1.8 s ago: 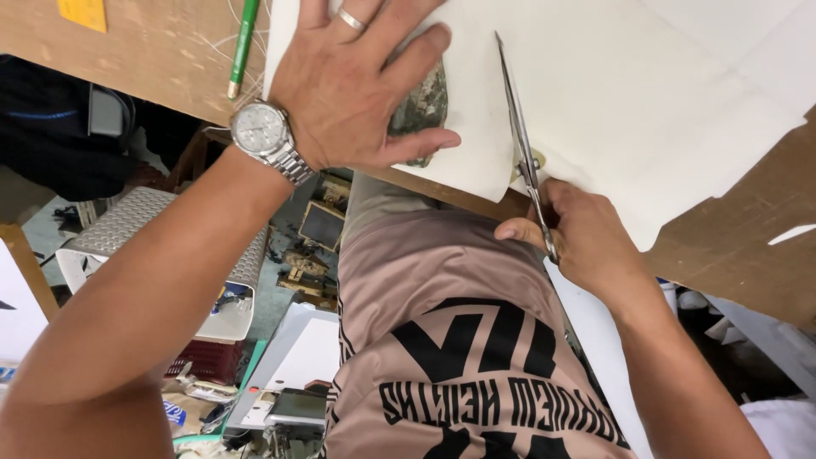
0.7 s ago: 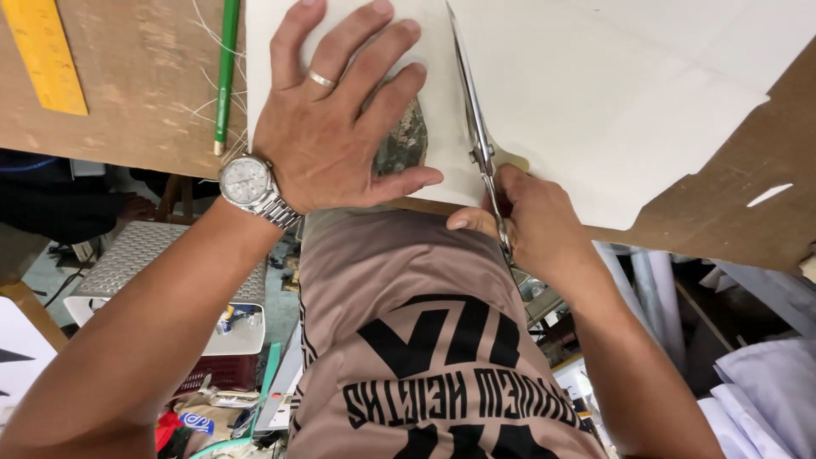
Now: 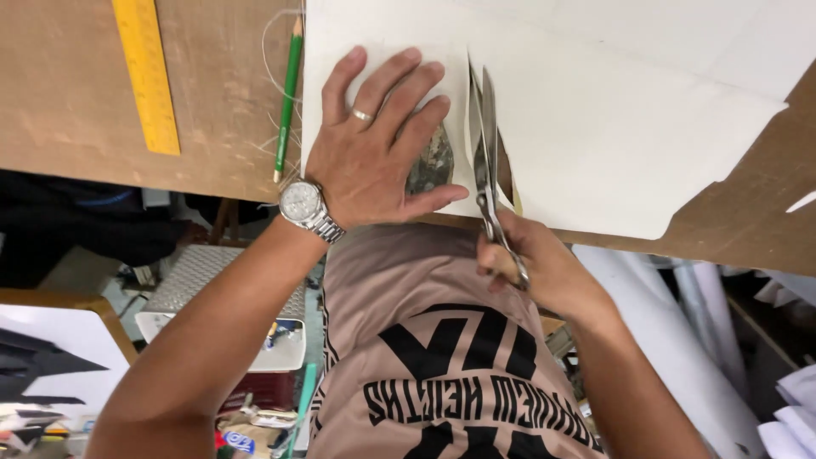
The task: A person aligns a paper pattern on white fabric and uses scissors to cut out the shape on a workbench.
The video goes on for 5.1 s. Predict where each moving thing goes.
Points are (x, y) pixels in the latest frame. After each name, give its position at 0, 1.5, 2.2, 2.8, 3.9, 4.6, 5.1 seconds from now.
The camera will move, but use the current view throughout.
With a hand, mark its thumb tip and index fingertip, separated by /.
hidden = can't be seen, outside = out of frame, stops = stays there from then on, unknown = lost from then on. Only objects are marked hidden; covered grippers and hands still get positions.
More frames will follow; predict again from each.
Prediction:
large steel scissors: (487, 191) (631, 49) outside outside outside (517, 67) (469, 105)
left hand: (470, 191)/(445, 96) (504, 131)/(458, 62) (512, 125)/(472, 62) (524, 124)/(477, 57) (529, 127)/(477, 50) (374, 70)/(343, 28) (366, 77)/(339, 43)
right hand: (477, 250)/(484, 257) (661, 131)/(704, 91) (704, 79)/outside (722, 71)/outside (675, 71)/outside (523, 156)/(592, 104) (461, 185)/(522, 155)

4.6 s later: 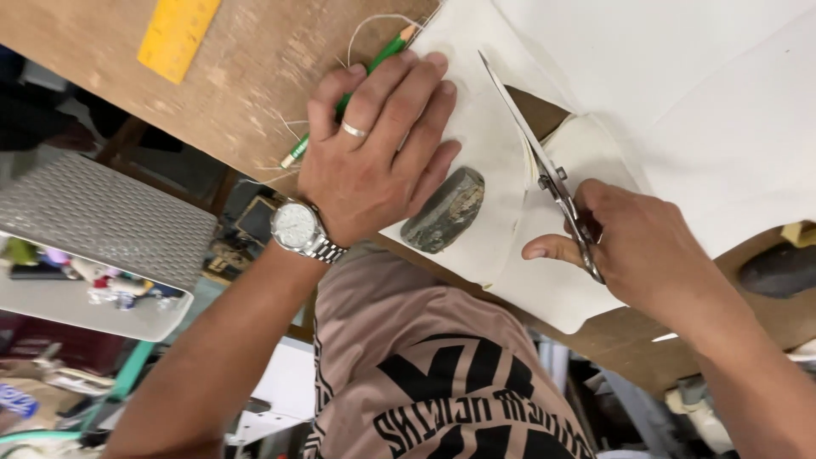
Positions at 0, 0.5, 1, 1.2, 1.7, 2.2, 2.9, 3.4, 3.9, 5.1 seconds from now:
large steel scissors: (553, 180) (500, 190) (526, 208) (509, 173) (506, 169) (498, 152) (497, 144) (685, 95) (662, 176) (239, 248)
large white fabric sheet: (676, 108) (676, 108) (676, 108) (676, 108) (676, 108) (676, 108) (676, 108) (615, 244) (595, 196) hidden
left hand: (460, 139)/(450, 86) (445, 138)/(434, 93) (446, 137)/(437, 94) (445, 137)/(435, 95) (443, 136)/(434, 94) (442, 136)/(433, 98) (439, 143)/(430, 92) (423, 153)/(412, 95) (372, 133)/(382, 49) (264, 177)/(266, 192)
right hand: (529, 258)/(598, 240) (467, 260)/(525, 253) (488, 269)/(540, 262) (473, 248)/(541, 238) (467, 236)/(522, 213) (456, 227)/(526, 213) (451, 219)/(533, 217) (611, 128)/(670, 160) (610, 191)/(629, 174) (173, 294)/(199, 287)

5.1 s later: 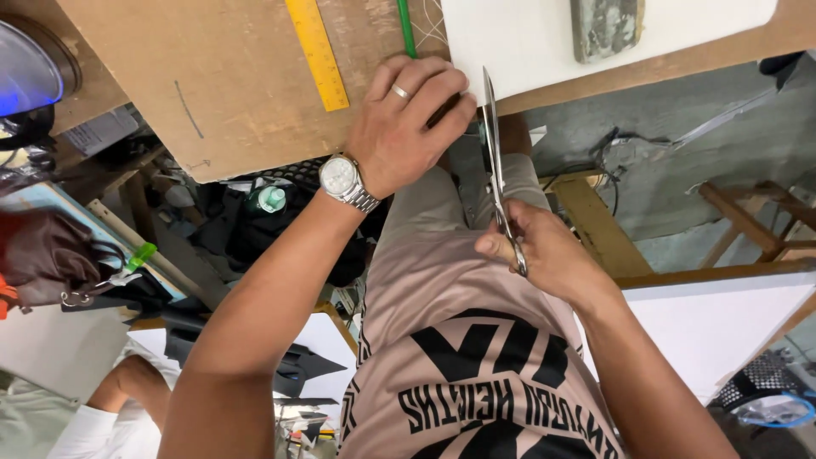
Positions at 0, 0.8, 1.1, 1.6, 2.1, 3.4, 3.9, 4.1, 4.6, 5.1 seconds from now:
large steel scissors: (496, 186) (491, 192) (486, 171) (489, 155) (489, 153) (484, 92) (491, 95) (486, 79) (487, 97) (478, 59)
narrow white fabric strip: hidden hidden hidden (461, 69) (458, 49) outside stops
left hand: (462, 91)/(470, 96) (459, 95)/(468, 104) (459, 93)/(468, 102) (466, 47)/outside (468, 38)/outside (469, 43)/outside outside outside outside outside
right hand: (476, 241)/(493, 242) (467, 245)/(499, 251) (459, 226)/(508, 234) (462, 213)/(499, 222) (463, 216)/(507, 230) (453, 160)/(490, 179) (468, 163)/(493, 182) (453, 149)/(489, 167) (487, 151)/(490, 182) (444, 127)/(486, 145)

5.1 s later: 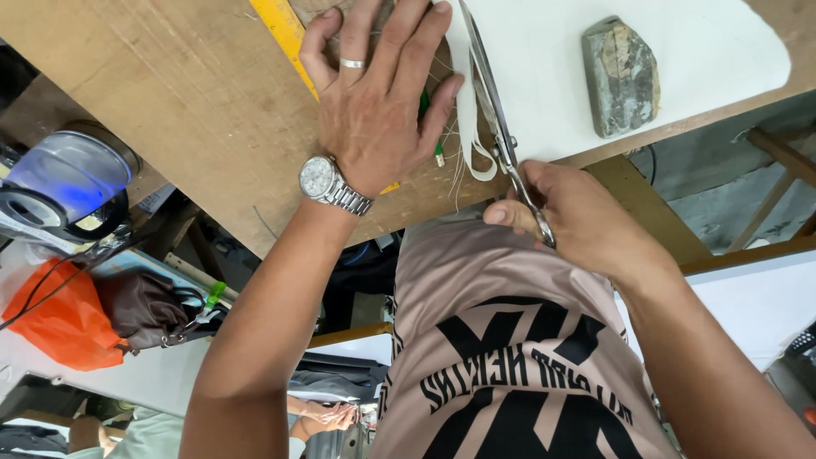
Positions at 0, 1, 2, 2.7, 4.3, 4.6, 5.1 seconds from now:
large steel scissors: (505, 145) (485, 121) outside outside outside outside outside
left hand: (457, 68)/(444, 13) (455, 69)/(439, 17) (674, 54)/(571, 43) outside outside outside (664, 16)/outside
right hand: (484, 216)/(523, 215) (467, 194)/(487, 200) outside unknown

